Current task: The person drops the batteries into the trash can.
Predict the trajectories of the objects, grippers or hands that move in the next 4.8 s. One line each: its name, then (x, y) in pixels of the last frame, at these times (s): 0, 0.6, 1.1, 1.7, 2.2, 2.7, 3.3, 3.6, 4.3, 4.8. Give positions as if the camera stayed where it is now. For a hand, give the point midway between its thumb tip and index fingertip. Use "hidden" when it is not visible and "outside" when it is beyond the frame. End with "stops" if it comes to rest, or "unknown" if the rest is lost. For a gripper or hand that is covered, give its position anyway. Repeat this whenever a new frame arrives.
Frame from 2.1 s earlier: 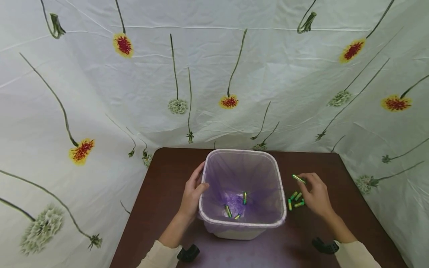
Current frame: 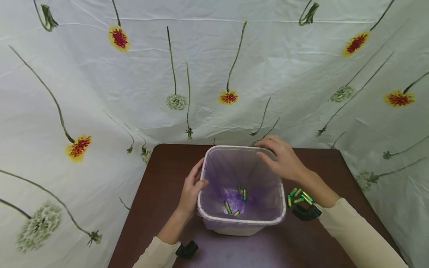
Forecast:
right hand: (248, 151) (264, 157) (279, 163) (292, 172) (296, 178) (298, 187) (300, 198) (302, 204) (301, 203) (305, 201)

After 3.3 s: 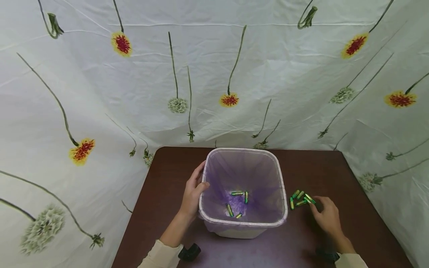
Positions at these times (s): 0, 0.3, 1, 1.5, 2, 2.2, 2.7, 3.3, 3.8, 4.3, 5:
green and gold battery: (308, 201) (309, 202) (309, 203) (312, 200) (314, 196) (314, 193) (310, 185) (303, 174) (294, 163) (275, 157) (249, 154)
right hand: (303, 201) (304, 207) (303, 206) (307, 203) (308, 198) (308, 194) (303, 187) (297, 176) (288, 165) (268, 157) (244, 153)

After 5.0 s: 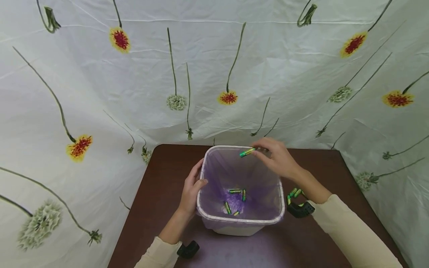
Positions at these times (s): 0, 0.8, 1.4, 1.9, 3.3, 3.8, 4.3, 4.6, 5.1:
green and gold battery: (247, 152) (230, 209) stops
right hand: (243, 151) (257, 153) (273, 156) (281, 161) (293, 182) (294, 193) (292, 202) (289, 205) (288, 206)

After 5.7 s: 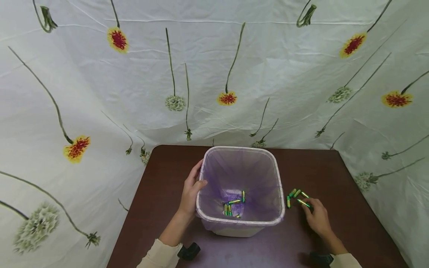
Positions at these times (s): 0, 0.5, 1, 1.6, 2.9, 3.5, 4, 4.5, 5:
green and gold battery: (304, 203) (303, 193) (300, 186) (299, 179) (291, 161) (268, 155) (253, 152) (245, 195) hidden
right hand: (294, 203) (293, 193) (290, 186) (289, 180) (281, 162) (258, 157) (245, 156) (243, 153) (252, 156)

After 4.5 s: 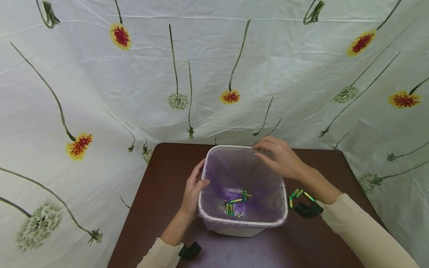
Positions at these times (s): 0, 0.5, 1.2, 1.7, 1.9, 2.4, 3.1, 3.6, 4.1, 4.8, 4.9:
right hand: (246, 153) (256, 156) (269, 159) (279, 160) (281, 162) (285, 171) (285, 189) (281, 197) (283, 201) stops

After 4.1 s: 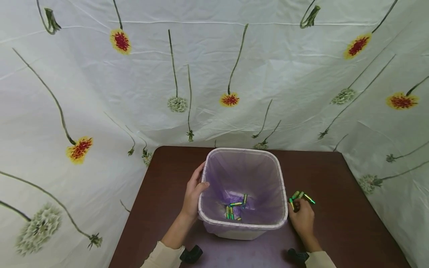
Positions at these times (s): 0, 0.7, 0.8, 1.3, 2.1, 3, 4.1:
green and gold battery: (292, 204) (293, 204) (293, 204) (294, 200) (300, 187) (299, 175) (285, 159)
right hand: (283, 203) (284, 203) (284, 203) (285, 200) (290, 187) (290, 176) (276, 161)

